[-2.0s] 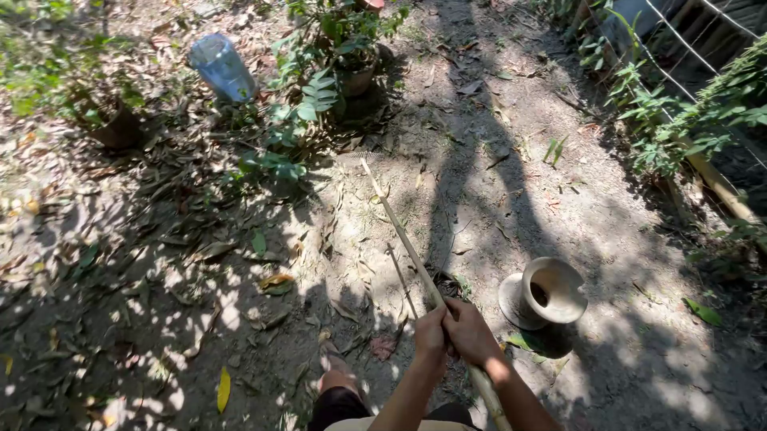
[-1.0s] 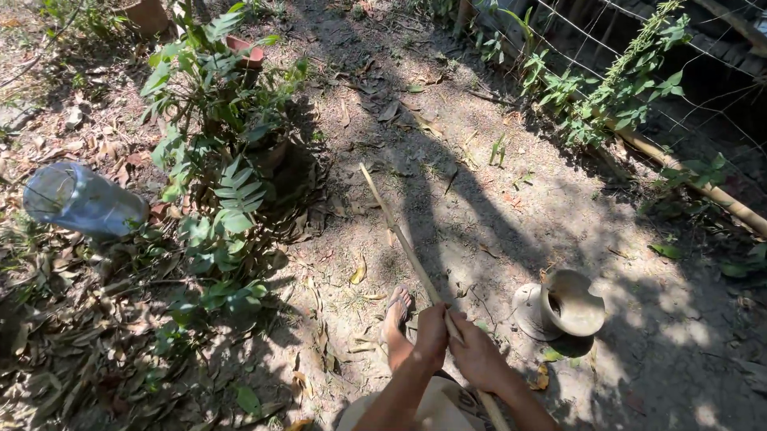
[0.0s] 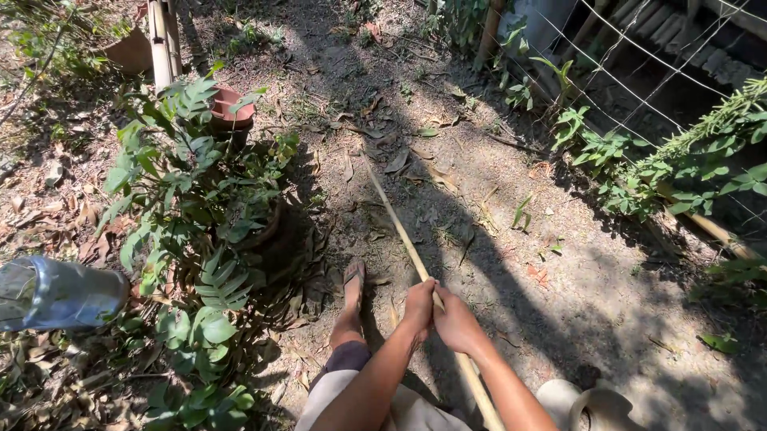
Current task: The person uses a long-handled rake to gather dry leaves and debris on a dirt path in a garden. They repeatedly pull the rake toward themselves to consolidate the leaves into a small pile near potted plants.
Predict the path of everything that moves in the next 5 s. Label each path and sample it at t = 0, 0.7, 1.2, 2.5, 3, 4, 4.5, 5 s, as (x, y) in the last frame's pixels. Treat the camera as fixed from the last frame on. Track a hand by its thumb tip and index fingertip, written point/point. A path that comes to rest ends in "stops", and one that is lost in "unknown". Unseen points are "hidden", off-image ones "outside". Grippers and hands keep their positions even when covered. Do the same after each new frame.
long bamboo-handled rake: (415, 256) (360, 113) (355, 106) (385, 210) (325, 145) (338, 171) (373, 240) (374, 211)
small pile of dry leaves: (393, 162) (393, 162) (393, 162) (372, 151) (346, 137) (346, 137) (368, 171) (373, 165)
left hand: (434, 279)/(440, 286) (373, 133)/(384, 137) (369, 126)/(379, 139) (397, 234)/(408, 246) (342, 157)/(351, 167) (356, 190)/(365, 202) (389, 263)/(401, 271) (388, 230)/(398, 238)
right hand: (435, 303)/(432, 283) (362, 130)/(363, 124) (356, 114)/(357, 110) (389, 240)/(389, 225) (333, 164)/(332, 157) (339, 183)/(338, 174) (382, 266)/(380, 250) (384, 238)/(382, 225)

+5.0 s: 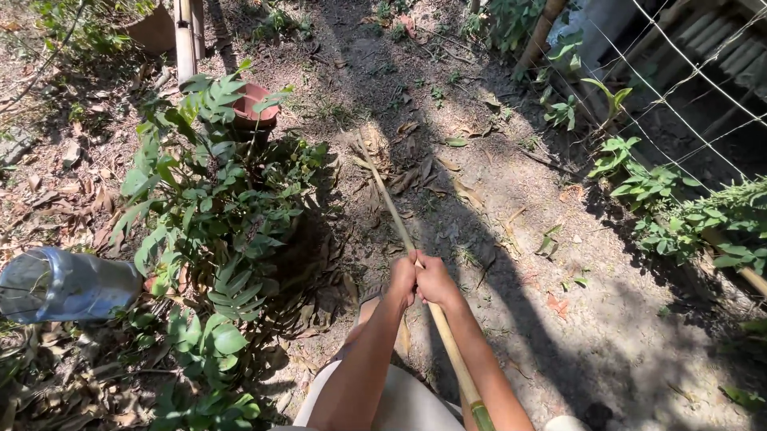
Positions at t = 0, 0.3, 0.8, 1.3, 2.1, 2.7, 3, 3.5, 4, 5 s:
long bamboo-handled rake: (403, 232) (394, 187) (392, 201) (418, 277) (413, 238) (398, 203) (409, 242) (428, 302) (440, 270) (458, 145)
small pile of dry leaves: (401, 177) (401, 177) (401, 177) (402, 193) (404, 190) (404, 190) (404, 190) (402, 206) (401, 196) (401, 196)
left hand: (414, 252)/(424, 260) (406, 205)/(413, 215) (406, 223)/(411, 233) (434, 306)/(442, 314) (419, 254)/(435, 268) (412, 223)/(420, 233) (422, 263)/(430, 271) (445, 329)/(456, 337) (451, 291)/(461, 305) (465, 167)/(470, 181)
right hand: (412, 265)/(410, 249) (401, 211)/(399, 199) (397, 225)/(396, 213) (426, 315)/(423, 295) (423, 266)/(421, 250) (404, 221)/(402, 209) (415, 268)/(412, 253) (442, 343)/(438, 321) (454, 310)/(450, 289) (460, 163)/(457, 157)

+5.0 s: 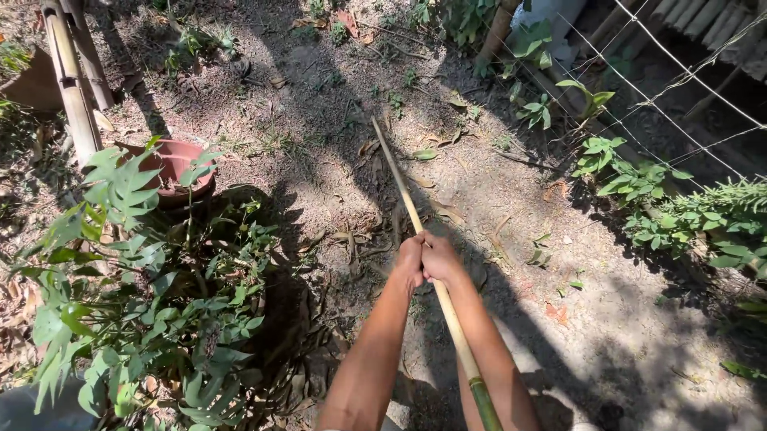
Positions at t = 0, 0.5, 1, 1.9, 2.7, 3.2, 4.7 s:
long bamboo-handled rake: (412, 212) (418, 277) (441, 354) (444, 213) (457, 274) (477, 349) (499, 199)
small pile of dry leaves: (366, 242) (366, 242) (369, 235) (389, 225) stops
left hand: (425, 230)/(433, 242) (428, 300)/(440, 313) (446, 378)/(456, 388) (456, 240)/(464, 247) (466, 300)/(475, 318) (480, 378)/(492, 403) (506, 230)/(507, 239)
right hand: (418, 243)/(414, 229) (430, 316)/(426, 293) (457, 393)/(454, 362) (452, 248)/(449, 230) (463, 309)/(459, 286) (492, 396)/(488, 364) (503, 230)/(499, 215)

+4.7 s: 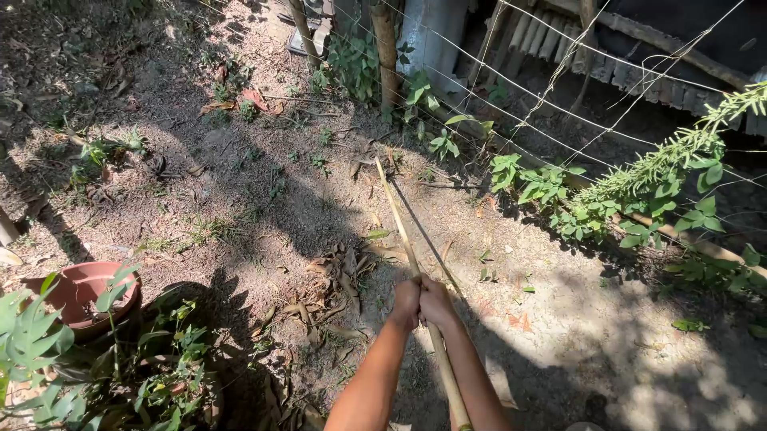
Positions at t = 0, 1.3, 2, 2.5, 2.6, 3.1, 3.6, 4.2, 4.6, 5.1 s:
long bamboo-handled rake: (410, 253) (436, 352) (427, 317) (444, 428) outside outside (519, 350) (506, 343) (487, 412) outside
small pile of dry leaves: (338, 280) (338, 280) (338, 280) (338, 300) (338, 302) (336, 289) stops
left hand: (424, 278)/(430, 285) (457, 390)/(462, 391) (443, 343)/(446, 351) outside outside outside (525, 385)/(529, 398) (508, 378)/(512, 390) outside outside
right hand: (416, 284)/(412, 268) (447, 395)/(440, 368) (433, 352)/(429, 332) outside outside outside (513, 390)/(507, 367) (501, 377)/(497, 357) outside/(482, 429) outside

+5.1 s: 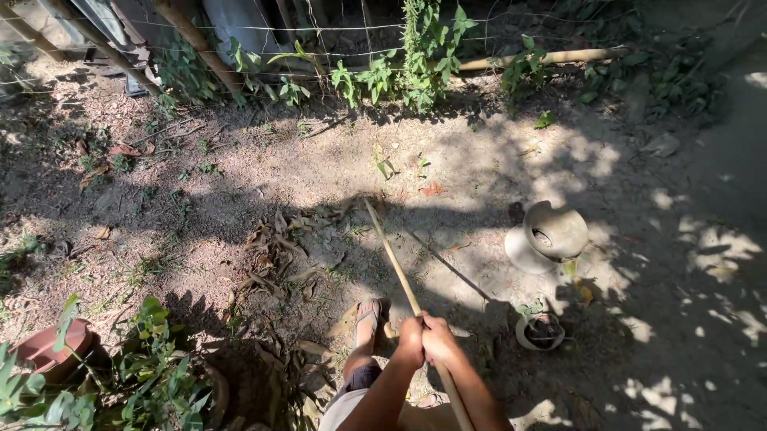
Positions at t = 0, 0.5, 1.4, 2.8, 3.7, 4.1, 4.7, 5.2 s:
long bamboo-handled rake: (407, 291) (429, 243) (448, 243) (420, 201) (415, 239) (438, 312) (437, 326) (362, 256)
left hand: (426, 313)/(434, 321) (442, 268)/(455, 276) (460, 266)/(463, 280) (433, 222)/(442, 227) (428, 257)/(436, 266) (452, 336)/(457, 350) (454, 351)/(470, 363) (381, 271)/(390, 280)
right hand: (421, 317)/(415, 299) (442, 278)/(437, 263) (452, 271)/(448, 258) (432, 232)/(428, 221) (425, 265)/(419, 251) (451, 340)/(444, 319) (462, 364)/(451, 342) (386, 282)/(379, 270)

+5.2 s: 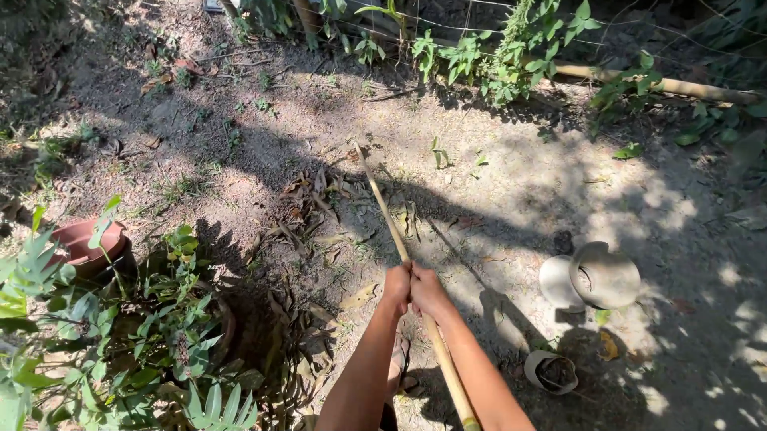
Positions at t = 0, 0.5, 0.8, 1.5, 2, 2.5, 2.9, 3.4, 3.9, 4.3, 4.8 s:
long bamboo-handled rake: (398, 241) (393, 243) (402, 281) (424, 357) (341, 261) (321, 229) (343, 275) (383, 372) (381, 375) (309, 309) (281, 278)
small pile of dry leaves: (307, 201) (307, 201) (307, 201) (307, 201) (307, 201) (307, 201) (281, 230) (306, 295) (321, 239) stops
left hand: (414, 262)/(419, 273) (412, 263)/(415, 274) (420, 305)/(424, 313) (443, 380)/(450, 397) (364, 283)/(374, 292) (338, 246)/(350, 255) (364, 293)/(376, 305) (407, 394)/(414, 400) (410, 407)/(424, 409) (333, 324)/(346, 332) (299, 289)/(314, 296)
right hand: (416, 275)/(410, 259) (410, 274)/(404, 259) (421, 318)/(413, 299) (453, 402)/(443, 375) (372, 302)/(363, 284) (343, 260)/(336, 248) (363, 307)/(354, 291) (405, 405)/(393, 380) (411, 412)/(397, 387) (342, 343)/(331, 325) (308, 305)/(300, 292)

